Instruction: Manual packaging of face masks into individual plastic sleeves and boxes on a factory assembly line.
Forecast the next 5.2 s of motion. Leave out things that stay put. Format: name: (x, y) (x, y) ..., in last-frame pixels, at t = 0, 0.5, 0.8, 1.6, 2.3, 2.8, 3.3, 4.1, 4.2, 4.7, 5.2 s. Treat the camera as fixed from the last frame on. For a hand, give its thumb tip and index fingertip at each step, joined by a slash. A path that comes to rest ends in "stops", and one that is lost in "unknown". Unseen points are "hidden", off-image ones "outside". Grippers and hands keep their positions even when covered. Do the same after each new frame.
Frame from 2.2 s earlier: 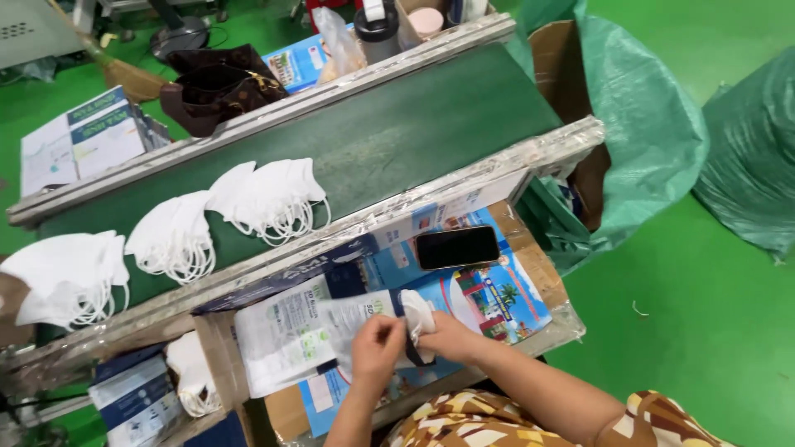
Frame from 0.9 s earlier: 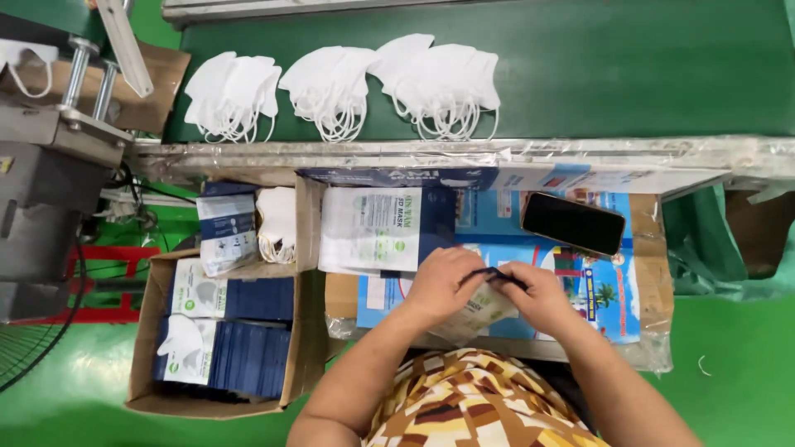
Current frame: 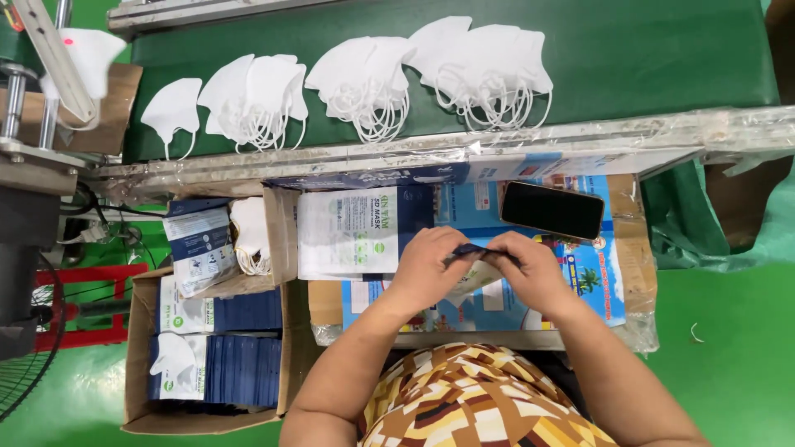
stack of white masks: (484, 70) (494, 56) (508, 26) (472, 269) (553, 263) (450, 284) (466, 252) hidden hidden hidden hidden
white and navy mask pouch: (475, 271) outside outside hidden hidden hidden hidden hidden hidden hidden hidden
white and navy mask pouch: (365, 231) (365, 231) (365, 231) (365, 231) (350, 232) (354, 228) (396, 251) (455, 295) (471, 304) (541, 299) (473, 291)
left hand: (472, 255)/(466, 248) (524, 88)/(466, 30) (500, 60)/(507, 28) (460, 289)/(472, 223) (401, 232)/(395, 209) (411, 225)/(405, 225) (447, 264)/(437, 262) (446, 256)/(443, 252) (459, 268)/(457, 263) unknown
right hand: (498, 259)/(492, 251) (566, 216)/(555, 196) (547, 238)/(538, 222) (466, 280)/(479, 238) (532, 259)/(532, 260) (460, 293)/(458, 268) (454, 266)/(453, 260) (466, 279)/(466, 263) (470, 276)/(471, 252) (533, 292)/(534, 286) (504, 291)/(495, 272)

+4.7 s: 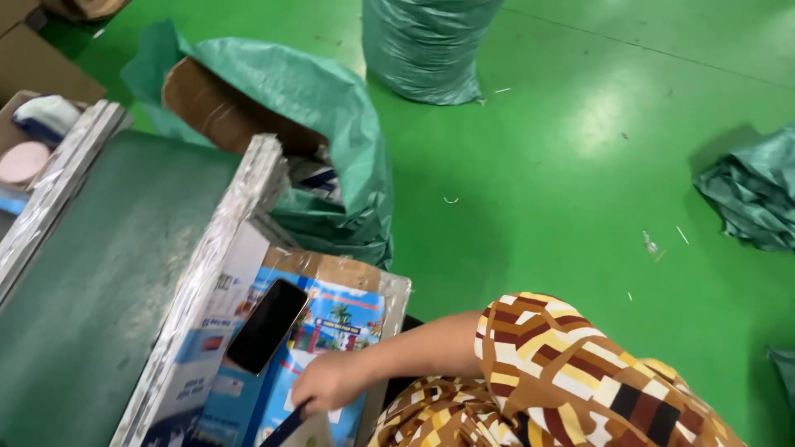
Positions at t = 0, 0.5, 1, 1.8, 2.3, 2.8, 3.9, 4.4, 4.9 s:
stack of white masks: outside outside (43, 387) outside (328, 401) outside hidden hidden hidden
white and navy mask pouch: (298, 431) outside (121, 296) stops
right hand: (307, 420)/(305, 413) outside (258, 443)/outside outside (284, 432)/(281, 437) outside outside outside (256, 426)/(239, 424)

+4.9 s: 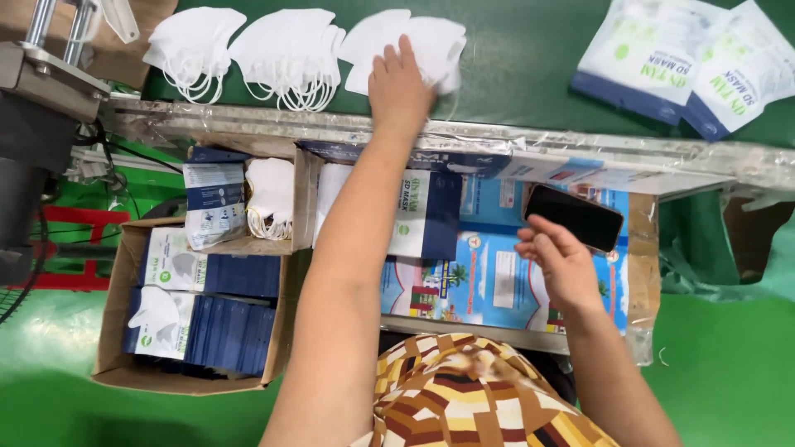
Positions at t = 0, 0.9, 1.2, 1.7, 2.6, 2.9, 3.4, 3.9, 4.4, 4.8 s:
stack of white masks: (407, 52) (493, 242) (492, 250) (510, 229) hidden hidden hidden hidden hidden hidden
stack of white masks: (288, 53) (288, 53) (288, 53) (288, 53) (288, 53) (288, 53) (288, 53) (288, 53) (467, 101) (470, 246)
white and navy mask pouch: (404, 211) (404, 211) (404, 211) (382, 206) (451, 265) (451, 276) (461, 260) (529, 193) (652, 76) (652, 76)
left hand: (425, 76)/(402, 25) (475, 257)/(481, 193) (458, 238)/(464, 202) (430, 203)/(422, 195) (483, 254)/(477, 247) (467, 242)/(467, 237) (455, 235)/(454, 228) (430, 160)/(410, 128) (445, 124)/(449, 109) (460, 267)/(451, 192)
right hand: (539, 238)/(533, 220) (481, 264)/(501, 219) (500, 256)/(500, 242) (516, 250)/(516, 227) (477, 282)/(471, 267) (478, 264)/(480, 245) (503, 260)/(500, 249) (568, 209)/(564, 206) (553, 228)/(556, 198) (491, 259)/(498, 231)

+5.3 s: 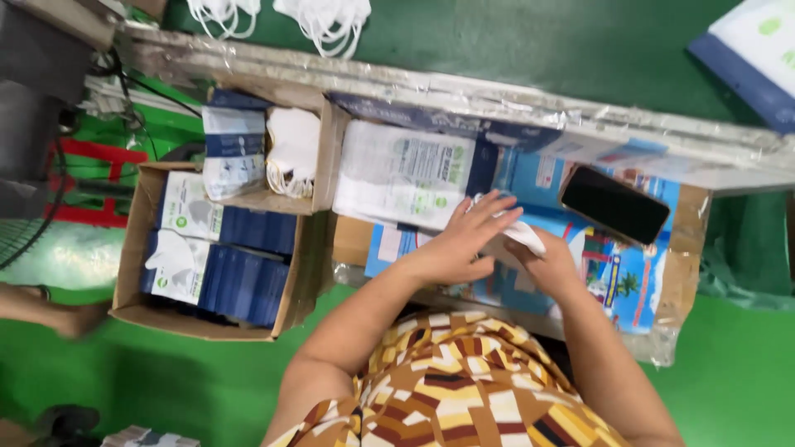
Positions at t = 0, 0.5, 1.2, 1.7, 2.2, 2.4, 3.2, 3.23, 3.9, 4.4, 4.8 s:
stack of white masks: (512, 233) (569, 213) (528, 222) hidden hidden hidden hidden hidden hidden hidden hidden
stack of white masks: (325, 19) (325, 19) (325, 19) (325, 19) (325, 19) (325, 19) (548, 137) (555, 164) (520, 233) (556, 208) (515, 248)
white and navy mask pouch: (410, 175) (398, 177) (468, 208) (480, 244) (474, 250) (492, 257) (785, 22) stops
left hand: (485, 253)/(512, 204) (472, 189)/(470, 181) (500, 234)/(498, 227) (489, 208)/(483, 206) (481, 220)/(476, 215) (500, 239)/(496, 230) (495, 171)/(507, 152) (497, 187)/(509, 168) (492, 256)/(525, 204) (467, 192)/(466, 180) (458, 181)/(450, 179)
right hand: (510, 248)/(510, 226) (566, 227)/(571, 215) (513, 233)/(511, 222) (496, 262)/(494, 243) (512, 254)/(510, 244) (508, 249)/(506, 237) (603, 210)/(596, 167) (580, 212)/(581, 172) (498, 246)/(498, 227) (551, 221)/(560, 199) (521, 246)/(522, 229)

